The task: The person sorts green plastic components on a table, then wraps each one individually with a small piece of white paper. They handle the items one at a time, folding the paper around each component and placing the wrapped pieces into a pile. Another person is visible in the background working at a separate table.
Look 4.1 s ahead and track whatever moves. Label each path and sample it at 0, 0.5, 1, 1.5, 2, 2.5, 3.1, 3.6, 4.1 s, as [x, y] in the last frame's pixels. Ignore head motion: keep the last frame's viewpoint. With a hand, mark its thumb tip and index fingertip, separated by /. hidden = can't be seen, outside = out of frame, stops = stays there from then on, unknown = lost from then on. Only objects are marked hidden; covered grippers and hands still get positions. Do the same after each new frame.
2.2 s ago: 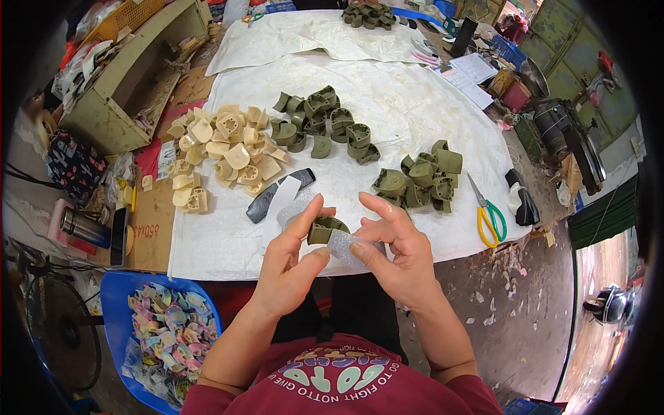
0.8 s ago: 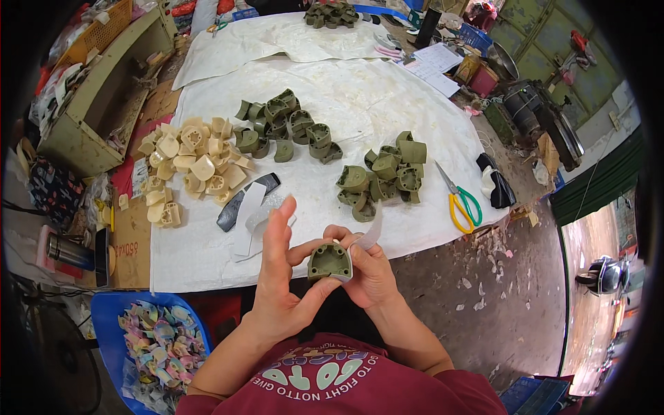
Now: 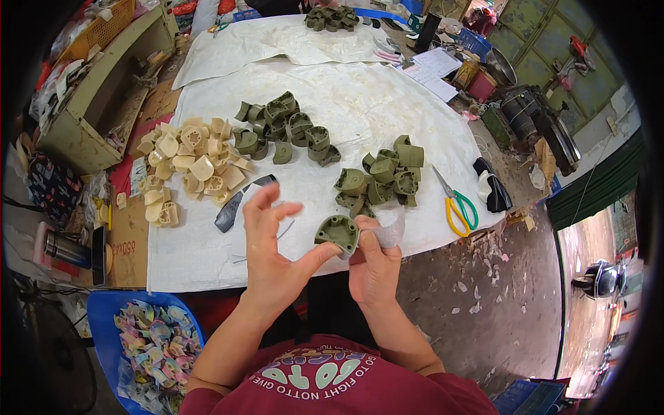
green plastic heel piece: [337, 234] [314, 241] [322, 247] [314, 258] [324, 275] [313, 264] [322, 267] [319, 274] [323, 263]
silver glitter strip: [382, 236] [368, 239] [362, 233] [343, 247] [344, 266] [325, 258] [324, 265] [318, 274] [325, 262]
left hand: [326, 248]/[299, 204] [319, 266]/[299, 229] [326, 275]/[307, 225] [322, 282]/[314, 249] [327, 293]/[327, 254] [317, 283]/[317, 240] [323, 288]/[320, 243] [308, 272]/[317, 247] [310, 260]/[317, 236]
right hand: [363, 235]/[360, 228] [347, 239]/[349, 225] [346, 245]/[342, 230] [338, 249]/[338, 235] [343, 260]/[342, 255] [325, 277]/[330, 264] [324, 269]/[332, 240] [326, 275]/[319, 251] [321, 269]/[321, 241]

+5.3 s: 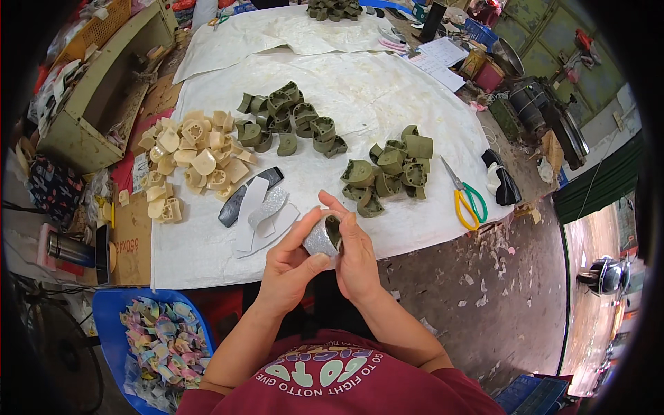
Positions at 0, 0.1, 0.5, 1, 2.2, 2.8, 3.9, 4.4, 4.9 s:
green plastic heel piece: [326, 237] [320, 233] [318, 238] [320, 252] [306, 249] [307, 234] [322, 264] [302, 243] [278, 244]
silver glitter strip: [319, 241] [313, 236] [316, 239] [318, 253] [293, 250] [311, 227] [319, 271] [299, 251] hidden
left hand: [331, 261]/[315, 208] [330, 258]/[309, 206] [333, 265]/[316, 222] [332, 270]/[321, 232] [292, 272]/[294, 225] [313, 250]/[305, 218] [305, 266]/[307, 209] [281, 230]/[280, 199] [262, 232]/[268, 209]
right hand: [353, 215]/[320, 206] [347, 220]/[319, 209] [339, 221]/[311, 214] [343, 220]/[313, 222] [323, 245]/[305, 227] [315, 242]/[314, 219] [307, 276]/[297, 242] [311, 253]/[301, 219] [283, 247]/[274, 223]

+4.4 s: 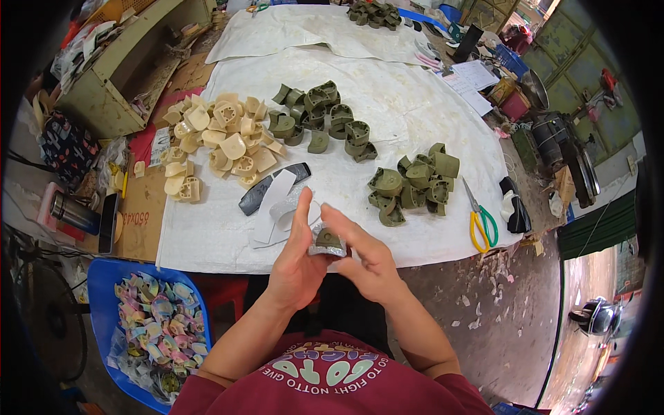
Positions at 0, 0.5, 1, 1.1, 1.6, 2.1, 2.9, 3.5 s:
green plastic heel piece: [329, 242] [301, 240] [155, 222] stops
silver glitter strip: [327, 250] hidden hidden hidden [162, 222] stops
silver glitter strip: [286, 205] [286, 205] [283, 211] [282, 213] [307, 207] [384, 243] [447, 251] [401, 237]
left hand: [310, 226]/[308, 195] [287, 226]/[293, 203] [164, 219]/[142, 200] [167, 219]/[142, 202] [303, 236]/[297, 229] [358, 265]/[356, 266] [436, 201]/[439, 179] [336, 204]/[356, 179]
right hand: [336, 253]/[330, 218] [304, 243]/[297, 217] [297, 216]/[287, 201] [294, 212]/[283, 203] [319, 230]/[309, 211] [403, 241]/[413, 216] [451, 254]/[452, 246] [409, 241]/[408, 233]

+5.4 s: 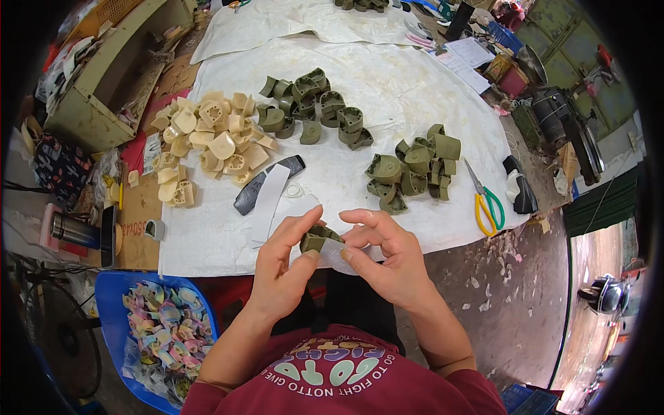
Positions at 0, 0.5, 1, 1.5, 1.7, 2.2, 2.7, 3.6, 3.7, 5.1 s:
green plastic heel piece: [320, 241] [332, 239] [354, 265] [338, 248] [343, 262] [339, 255] [344, 271] [332, 265] [334, 265] [344, 263]
silver glitter strip: [340, 256] [372, 241] [402, 244] [378, 254] [378, 248] [375, 245] [367, 262] [343, 259] [344, 259] [336, 263]
left hand: [316, 254]/[320, 210] [337, 256]/[298, 195] [354, 284]/[332, 219] [348, 273]/[326, 238] [351, 288]/[337, 246] [354, 277]/[334, 235] [354, 298]/[352, 257] [334, 282]/[343, 242] [334, 279]/[345, 242] [322, 254]/[334, 227]
right hand: [349, 253]/[345, 215] [349, 275]/[342, 258] [377, 250]/[367, 244] [361, 253]/[363, 241] [371, 247]/[370, 233] [364, 250]/[362, 239] [368, 251]/[365, 249] [341, 281]/[345, 274] [341, 278]/[346, 273] [351, 251]/[340, 237]

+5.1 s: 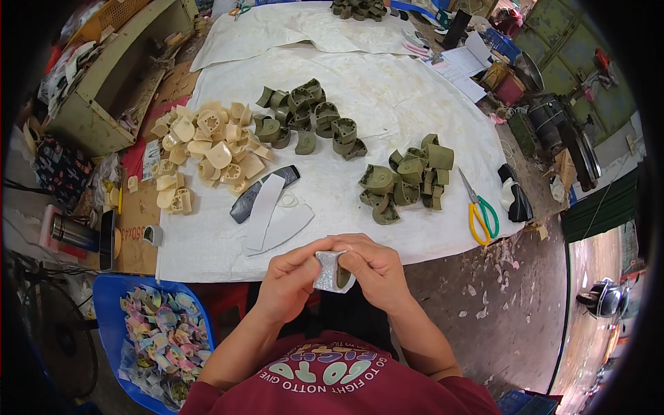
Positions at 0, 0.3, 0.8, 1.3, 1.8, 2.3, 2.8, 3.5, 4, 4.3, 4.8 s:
green plastic heel piece: [335, 272] [329, 245] [340, 249] [341, 248] [343, 260] [340, 250] [337, 254] [335, 283] [322, 244] [332, 250] [328, 261]
silver glitter strip: [328, 272] [325, 246] [325, 253] [333, 247] [339, 259] [328, 250] [325, 255] [321, 281] [332, 237] [322, 255] [328, 275]
left hand: [313, 263]/[326, 236] [332, 259]/[335, 229] [340, 266]/[339, 219] [339, 264]/[323, 206] [343, 276]/[325, 215] [332, 266]/[310, 207] [322, 266]/[308, 206] [311, 277]/[319, 216] [331, 255]/[320, 228] [346, 275]/[312, 216] [307, 265]/[316, 208]
right hand: [342, 260]/[331, 246] [347, 247]/[337, 224] [350, 239]/[330, 226] [343, 244]/[327, 231] [352, 236]/[333, 231] [349, 241]/[330, 222] [347, 246]/[325, 229] [337, 266]/[325, 264] [333, 251]/[333, 229] [344, 240]/[338, 221] [315, 287]/[320, 238]

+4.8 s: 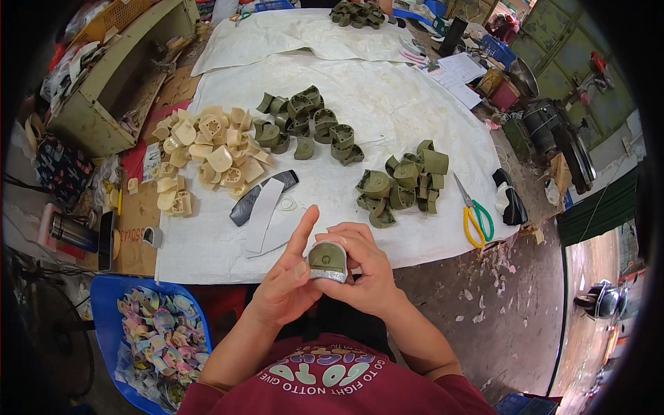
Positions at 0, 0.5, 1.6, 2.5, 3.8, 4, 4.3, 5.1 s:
green plastic heel piece: [327, 260] [335, 271] hidden [171, 239] stops
silver glitter strip: [327, 274] [333, 279] hidden [177, 241] stops
white-backed silver glitter strip: [262, 213] [262, 213] [262, 213] [269, 200] [273, 217] [274, 233] [291, 199] [302, 182]
white-backed silver glitter strip: hidden hidden hidden hidden [277, 227] [273, 238] [205, 212] [331, 218]
left hand: [307, 264]/[315, 211] [320, 269]/[318, 218] [312, 247]/[321, 223] [270, 212]/[259, 199] [260, 211]/[262, 216] [254, 217]/[255, 225] [182, 214]/[187, 210] [308, 230]/[316, 220]
right hand: [314, 287]/[319, 239] [318, 286]/[312, 254] [324, 240]/[311, 228] [291, 249]/[286, 233] [282, 198]/[280, 204] [278, 203]/[273, 210] [301, 204]/[300, 202] [367, 217]/[349, 209]

